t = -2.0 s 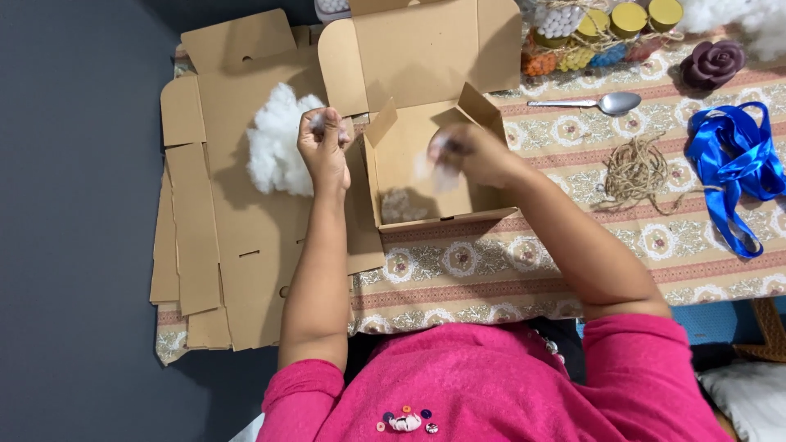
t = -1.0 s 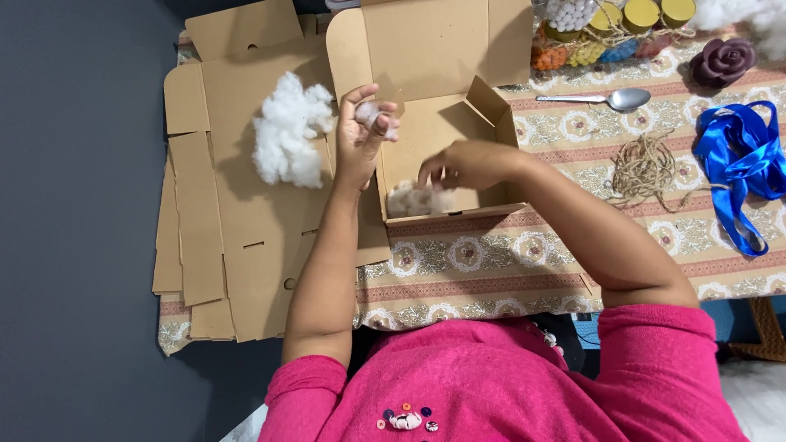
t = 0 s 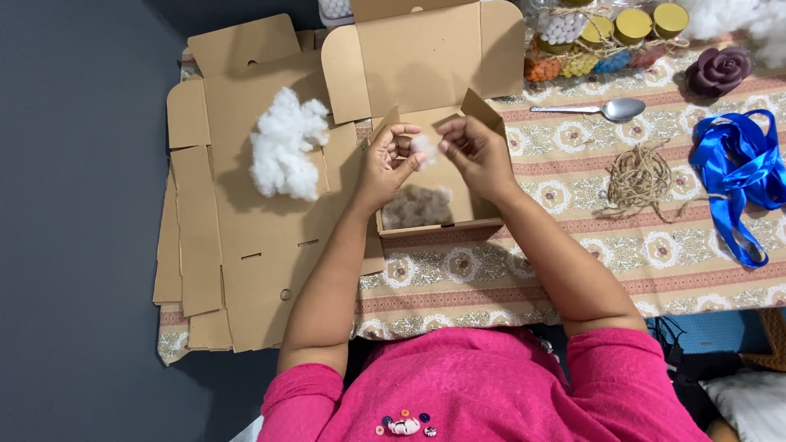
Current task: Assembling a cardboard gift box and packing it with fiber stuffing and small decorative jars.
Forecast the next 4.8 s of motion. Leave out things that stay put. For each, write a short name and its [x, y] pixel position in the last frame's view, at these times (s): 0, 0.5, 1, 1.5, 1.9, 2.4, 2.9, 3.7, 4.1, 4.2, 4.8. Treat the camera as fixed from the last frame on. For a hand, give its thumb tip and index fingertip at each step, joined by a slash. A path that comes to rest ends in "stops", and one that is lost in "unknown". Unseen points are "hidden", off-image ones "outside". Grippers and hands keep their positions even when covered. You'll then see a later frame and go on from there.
large clump of white fiber stuffing: [286, 144] [286, 144] [286, 144] [286, 144] [286, 144] [286, 144] [312, 141] [310, 150] [294, 162] stops
small tuft of white fiber stuffing: [422, 149] [417, 152] [427, 156] [435, 158] [455, 204] [456, 209] [462, 209] [462, 209] hidden hidden hidden
wad of white fiber stuffing: hidden hidden hidden hidden hidden hidden hidden [460, 126] [429, 135] [425, 143] [428, 157]
left hand: [425, 155]/[417, 128] [426, 156]/[422, 139] [434, 163]/[423, 150] [413, 149]/[386, 117] [376, 125]/[353, 107] [328, 121]/[314, 93] [310, 153]/[305, 132] [314, 167]/[305, 134] [441, 161]/[408, 111] [445, 156]/[425, 118] [437, 160]/[423, 139]
right hand: [438, 146]/[438, 131] [433, 150]/[432, 128] [434, 147]/[434, 142] [438, 158]/[437, 150] [453, 202]/[447, 193] [452, 207]/[445, 210] [423, 166]/[417, 154] [451, 134]/[454, 111] [452, 150]/[438, 116] [444, 162]/[428, 128] [457, 150]/[458, 141]

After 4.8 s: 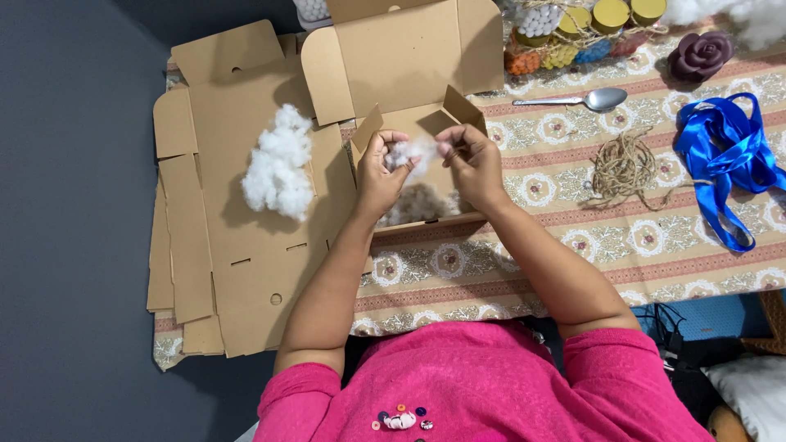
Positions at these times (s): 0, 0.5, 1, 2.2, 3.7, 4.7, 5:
wad of white fiber stuffing: [410, 155] [419, 152] [404, 147] [414, 150] [370, 152] [366, 147] [390, 149]
left hand: [420, 157]/[405, 137] [422, 159]/[414, 149] [381, 133]/[376, 132] [418, 156]/[404, 142] [377, 134]/[374, 132] [364, 134]/[357, 123] [383, 143]/[389, 125]
right hand: [439, 146]/[439, 138] [420, 163]/[427, 141] [431, 153]/[438, 153] [419, 163]/[428, 122] [467, 196]/[444, 159] [465, 187]/[464, 188] [424, 153]/[424, 138]

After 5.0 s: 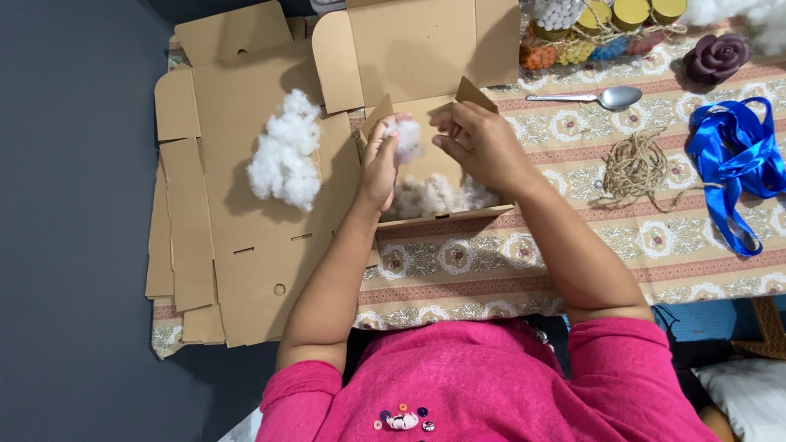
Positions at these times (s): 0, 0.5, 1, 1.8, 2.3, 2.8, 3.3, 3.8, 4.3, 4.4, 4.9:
wad of white fiber stuffing: [403, 139] [421, 144] [417, 142] [412, 140] [424, 136] [419, 141] [421, 144] [419, 145] [426, 127] [434, 131] [427, 139]
left hand: [396, 132]/[403, 113] [415, 139]/[412, 133] [410, 133]/[398, 124] [401, 129]/[389, 121] [420, 137]/[403, 120] [425, 142]/[414, 124] [417, 135]/[410, 132] [417, 135]/[410, 131] [421, 144]/[403, 113] [430, 144]/[407, 117] [409, 133]/[406, 130]
right hand: [439, 144]/[439, 128] [440, 125]/[434, 122] [424, 149]/[424, 115] [428, 149]/[427, 116] [427, 139]/[433, 102] [424, 140]/[424, 132] [433, 139]/[433, 136] [427, 144]/[428, 114] [435, 127]/[437, 100] [425, 141]/[431, 103] [432, 136]/[432, 103]

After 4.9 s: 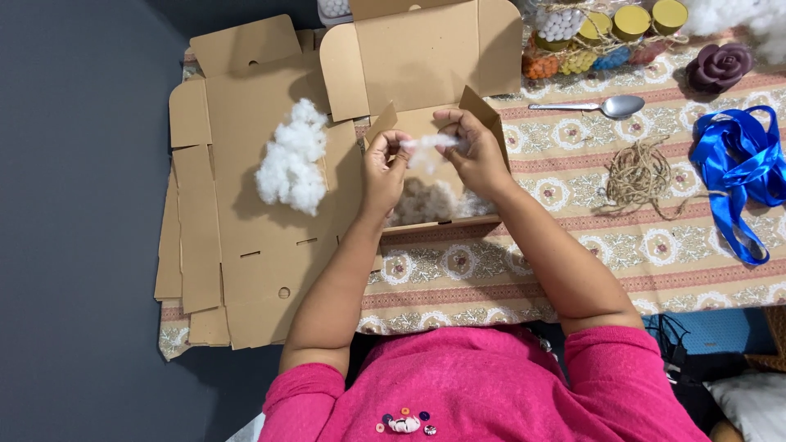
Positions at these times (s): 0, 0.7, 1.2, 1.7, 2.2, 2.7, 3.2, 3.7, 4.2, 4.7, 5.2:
wad of white fiber stuffing: [430, 147] [435, 141] [441, 137] [438, 143] [451, 138] [458, 135] [445, 145] [413, 159] [401, 164] [411, 177] [397, 175]
left hand: [412, 142]/[409, 138] [414, 144]/[393, 123] [427, 155]/[406, 131] [412, 140]/[398, 123] [422, 152]/[398, 122] [427, 155]/[407, 123] [430, 168]/[419, 132] [396, 172]/[398, 161] [399, 188]/[401, 189] [400, 176]/[400, 174] [386, 163]/[393, 150]
right hand: [434, 144]/[435, 112] [432, 148]/[439, 110] [426, 155]/[433, 111] [430, 165]/[426, 124] [435, 141]/[435, 118] [436, 137]/[442, 110] [435, 136]/[439, 111] [429, 158]/[418, 126] [403, 170]/[389, 131] [423, 173]/[415, 172] [424, 191]/[409, 185]

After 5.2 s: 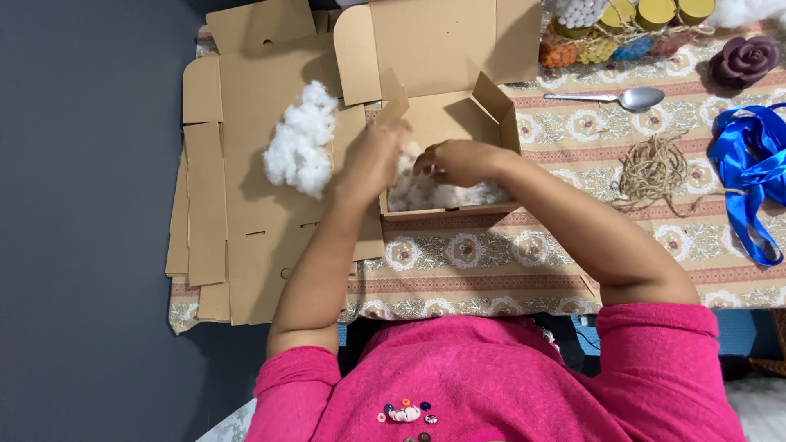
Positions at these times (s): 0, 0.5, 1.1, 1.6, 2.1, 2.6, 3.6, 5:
large clump of white fiber stuffing: [301, 142] [322, 143] [354, 149] [319, 139] [309, 149] stops
fluffy piece of white fiber stuffing: hidden hidden [383, 134] [459, 97] [449, 130] [455, 130] [448, 146] [443, 121]
left hand: [398, 149]/[406, 137] [323, 154]/[317, 123] [349, 149]/[353, 148] [333, 155]/[333, 96] [452, 140]/[447, 117] [441, 135]/[440, 127] [454, 156]/[438, 134] [448, 140]/[425, 112]
right hand: [436, 179]/[421, 172] [441, 153]/[431, 141] [397, 141]/[373, 121] [456, 113]/[456, 85] [452, 141]/[458, 130] [472, 125]/[475, 127] [461, 133]/[466, 136] [451, 147]/[476, 85]

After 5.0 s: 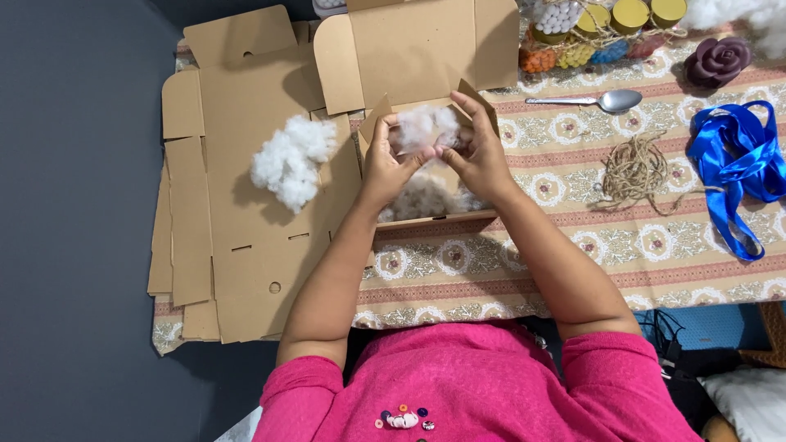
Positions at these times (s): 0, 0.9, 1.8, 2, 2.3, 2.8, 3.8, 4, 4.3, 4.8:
fluffy piece of white fiber stuffing: [426, 128] [416, 122] [447, 131] [451, 126] [439, 128] [457, 123] [451, 122] [448, 132] [443, 155] [446, 158]
left hand: [431, 146]/[407, 119] [424, 146]/[404, 125] [436, 155]/[425, 149] [428, 145]/[422, 144] [435, 151]/[421, 125] [433, 156]/[422, 133] [423, 140]/[419, 148] [423, 154]/[414, 156] [427, 176]/[416, 168] [442, 206]/[442, 196]
right hand: [435, 153]/[456, 91] [444, 142]/[456, 99] [447, 142]/[460, 100] [456, 130]/[467, 96] [429, 159]/[448, 100] [457, 132]/[477, 96] [448, 137]/[468, 94] [460, 140]/[466, 98] [463, 159]/[455, 119] [467, 159]/[462, 163]

